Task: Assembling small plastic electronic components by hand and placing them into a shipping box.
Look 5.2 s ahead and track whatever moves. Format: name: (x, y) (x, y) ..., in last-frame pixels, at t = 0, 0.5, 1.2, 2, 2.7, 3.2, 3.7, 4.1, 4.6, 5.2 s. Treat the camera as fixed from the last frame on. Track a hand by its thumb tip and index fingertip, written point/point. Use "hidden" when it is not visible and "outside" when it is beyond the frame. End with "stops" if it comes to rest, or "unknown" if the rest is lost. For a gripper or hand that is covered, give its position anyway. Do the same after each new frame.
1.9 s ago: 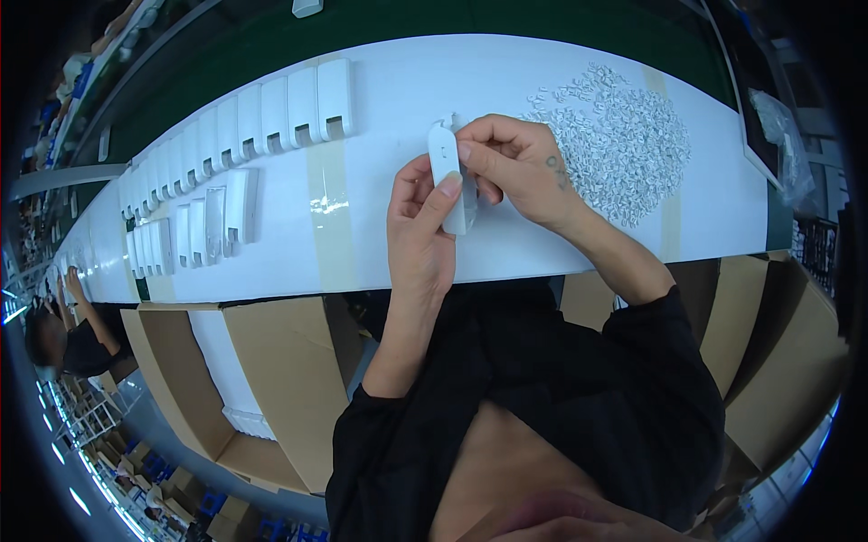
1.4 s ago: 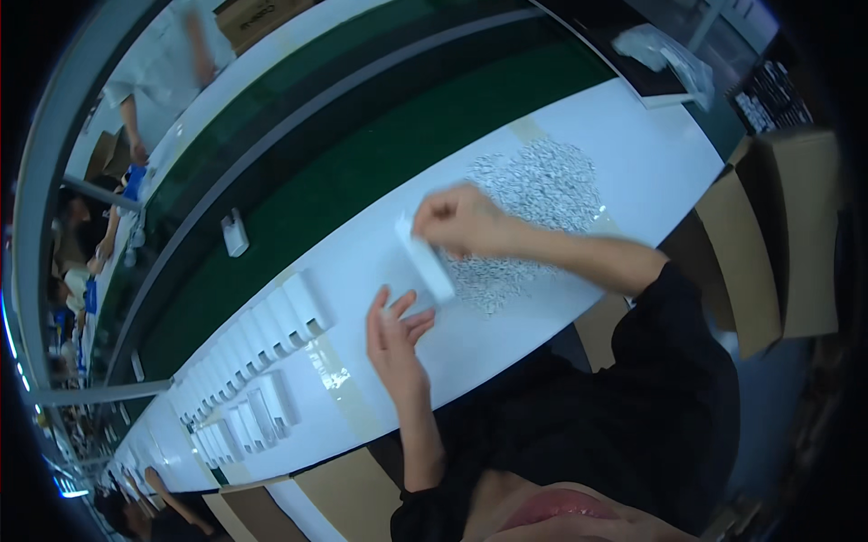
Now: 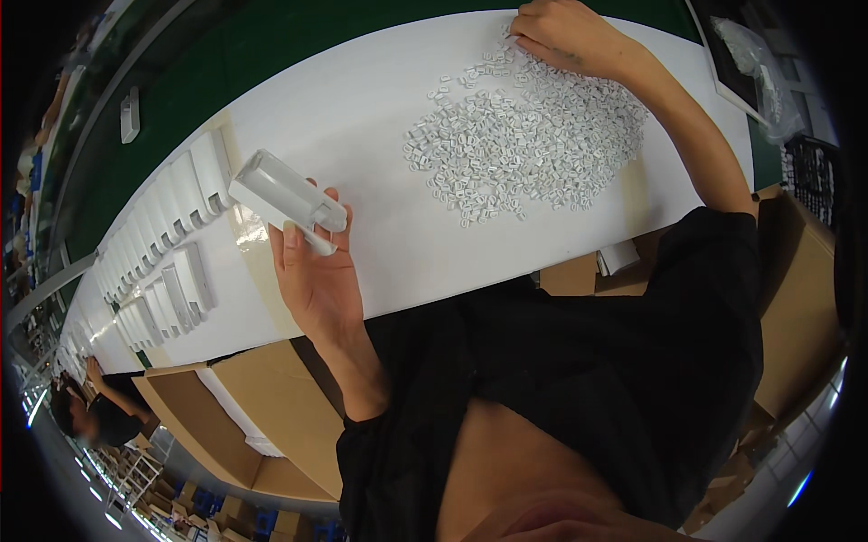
white plastic casing: (286, 201) (343, 184) (284, 230) (310, 227) (378, 252) (352, 239) (370, 249) (361, 272) (660, 54) (682, 14)
left hand: (290, 231)/(288, 193) (345, 201)/(352, 167) (296, 242)/(298, 206) (339, 231)/(333, 183) (339, 247)/(348, 203) (325, 238)/(344, 201) (378, 239)/(365, 194) (389, 241)/(373, 197) (338, 258)/(320, 227) (383, 240)/(364, 222)
right hand: (517, 38)/(530, 31) (460, 66)/(469, 64) (422, 68)/(432, 65) (368, 243)/(363, 242) (479, 139)/(469, 133) (518, 69)/(521, 67) (391, 205)/(389, 211) (394, 221)/(394, 227) (643, 38)/(635, 43) outside

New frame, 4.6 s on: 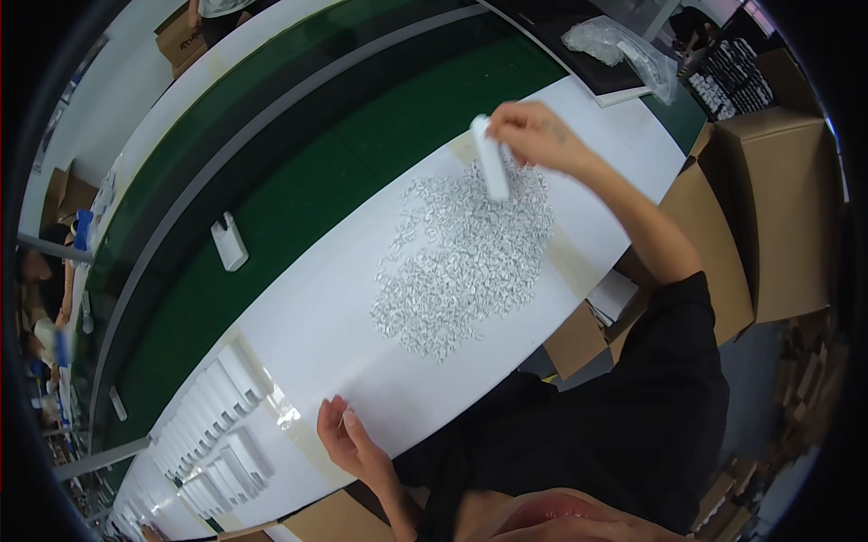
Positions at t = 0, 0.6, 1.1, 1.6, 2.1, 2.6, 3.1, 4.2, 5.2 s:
white plastic casing: (491, 159) (539, 54) (436, 115) (436, 115) hidden hidden hidden hidden hidden
white plastic casing: (233, 473) (233, 473) (233, 473) (233, 473) (250, 484) (293, 483) (308, 459) (324, 425) (320, 433)
white plastic casing: (248, 457) (248, 457) (248, 457) (263, 444) (278, 440) stops
left hand: (349, 420)/(330, 400) (382, 397)/(361, 388) (253, 443)/(213, 458) (280, 448)/(243, 457) (253, 487)/(249, 484) (286, 495)/(281, 474) (299, 468)/(296, 436) (326, 416)/(320, 387) (315, 448)/(308, 436)
right hand: (494, 134)/(492, 142) (527, 38)/(530, 34) (475, 127)/(479, 123) (465, 261)/(466, 254) (383, 285)/(379, 282) (375, 276)/(373, 271) (373, 271)/(374, 265) (366, 431)/(368, 433) (355, 330)/(353, 324)

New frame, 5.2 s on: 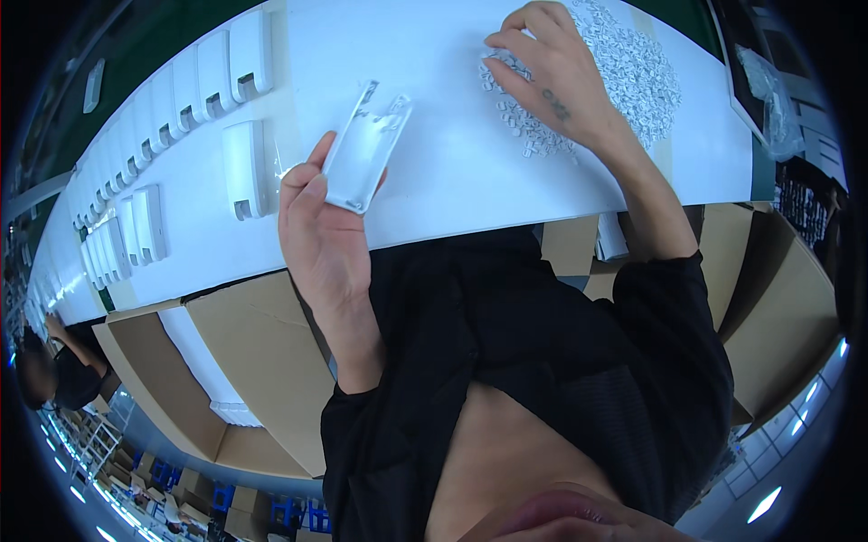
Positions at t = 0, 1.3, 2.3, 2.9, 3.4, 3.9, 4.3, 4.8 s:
white plastic casing: (368, 146) (343, 158) (427, 94) (728, 26) outside stops
white plastic casing: (245, 169) (245, 169) (245, 169) (245, 188) (232, 186) (242, 180) (245, 181) (232, 201)
left hand: (317, 182)/(316, 161) (329, 180)/(338, 145) (420, 155)/(381, 109) (265, 193)/(217, 193) (256, 186)/(213, 197) (262, 179)/(221, 189) (268, 179)/(226, 185) (235, 209)/(218, 198)
right hand: (497, 52)/(495, 46) (471, 62)/(476, 64) (432, 80)/(425, 85) outside outside (526, 38)/(524, 33) (511, 41)/(509, 37) (502, 32)/(502, 29)

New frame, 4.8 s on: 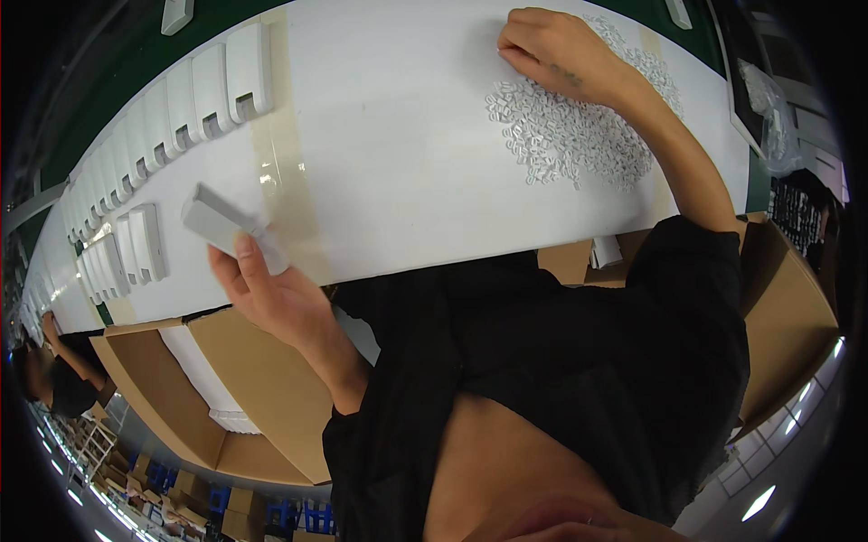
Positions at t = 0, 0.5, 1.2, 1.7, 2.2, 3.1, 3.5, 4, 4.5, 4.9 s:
white plastic casing: (233, 230) (374, 206) (419, 204) (371, 225) (351, 235) (361, 258) (380, 264) (429, 284) (414, 257) (463, 210)
left hand: (238, 240)/(219, 225) (384, 194)/(390, 143) (424, 196)/(408, 146) (324, 236)/(333, 197) (317, 242)/(322, 203) (364, 217)/(383, 156) (384, 215)/(379, 164) (431, 225)/(407, 170) (460, 200)/(437, 155) (179, 249)/(138, 247)
right hand: (508, 52)/(507, 49) (429, 222)/(425, 225) (451, 240)/(441, 233) (507, 85)/(503, 69) (502, 76)/(503, 68) (429, 185)/(427, 181) (438, 174)/(432, 166) (461, 181)/(447, 179) (488, 136)/(484, 144) (483, 131)/(482, 141)

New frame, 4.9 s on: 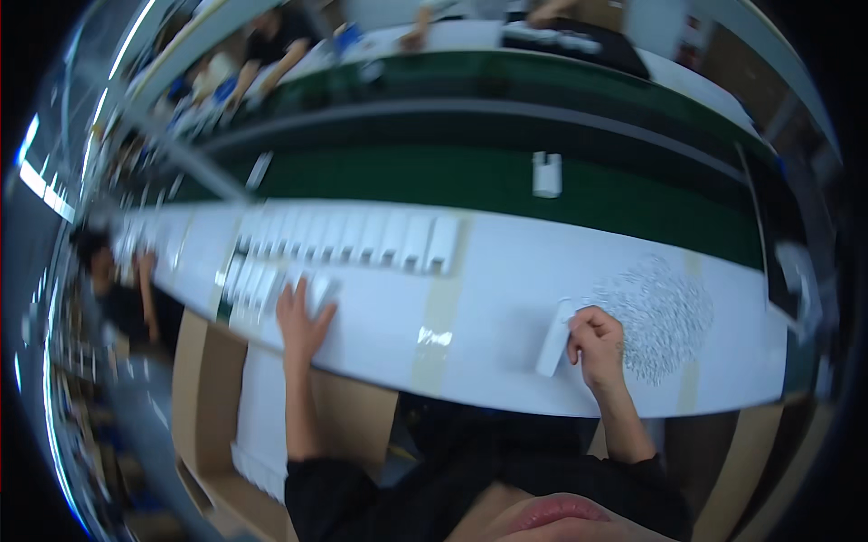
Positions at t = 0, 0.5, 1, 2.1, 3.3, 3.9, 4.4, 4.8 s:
white plastic casing: (555, 337) (744, 289) (761, 240) (723, 233) (723, 233) (723, 233) hidden hidden
white plastic casing: (319, 297) (427, 318) (430, 320) (501, 343) (521, 308) (530, 319) (534, 321) (545, 324)
white plastic casing: (297, 291) (409, 307) (414, 305) (430, 304) stops
left hand: (329, 309)/(301, 282) (428, 332)/(398, 304) (437, 337)/(410, 310) (498, 361)/(486, 331) (512, 314)/(524, 306) (524, 320)/(532, 313) (531, 328)/(538, 314) (539, 338)/(541, 316)
right hand: (573, 324)/(571, 329) (741, 289)/(734, 287) (759, 217)/(764, 222) (613, 277)/(618, 279) (537, 337)/(531, 345) (540, 350)/(536, 352) (544, 350)/(538, 356) (547, 363)/(542, 362)

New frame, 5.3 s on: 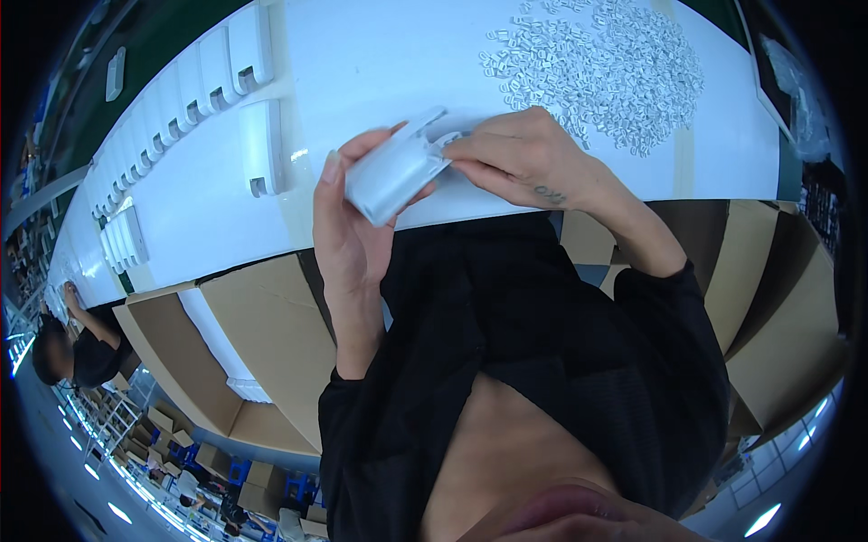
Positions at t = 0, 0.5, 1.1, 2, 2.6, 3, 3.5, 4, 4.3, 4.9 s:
white plastic casing: (396, 171) (327, 182) (373, 150) (353, 158) (393, 163) (458, 128) (724, 75) hidden hidden hidden
white plastic casing: (263, 148) (263, 148) (263, 148) (263, 148) (263, 148) (263, 148) (295, 148) (293, 148) (285, 161) (328, 134)
left hand: (359, 165)/(372, 132) (319, 184)/(344, 148) (376, 158)/(404, 121) (407, 166)/(389, 123) (447, 174)/(431, 116) (381, 161)/(311, 132) (309, 168)/(265, 152) (319, 167)/(271, 153) (305, 172)/(244, 167) (302, 163)/(328, 122)
right hand: (469, 158)/(453, 150) (505, 67)/(504, 65) (440, 125)/(438, 120) (442, 124)/(432, 124) (450, 129)/(436, 133) (501, 91)/(496, 101) (730, 70)/(722, 63) unknown

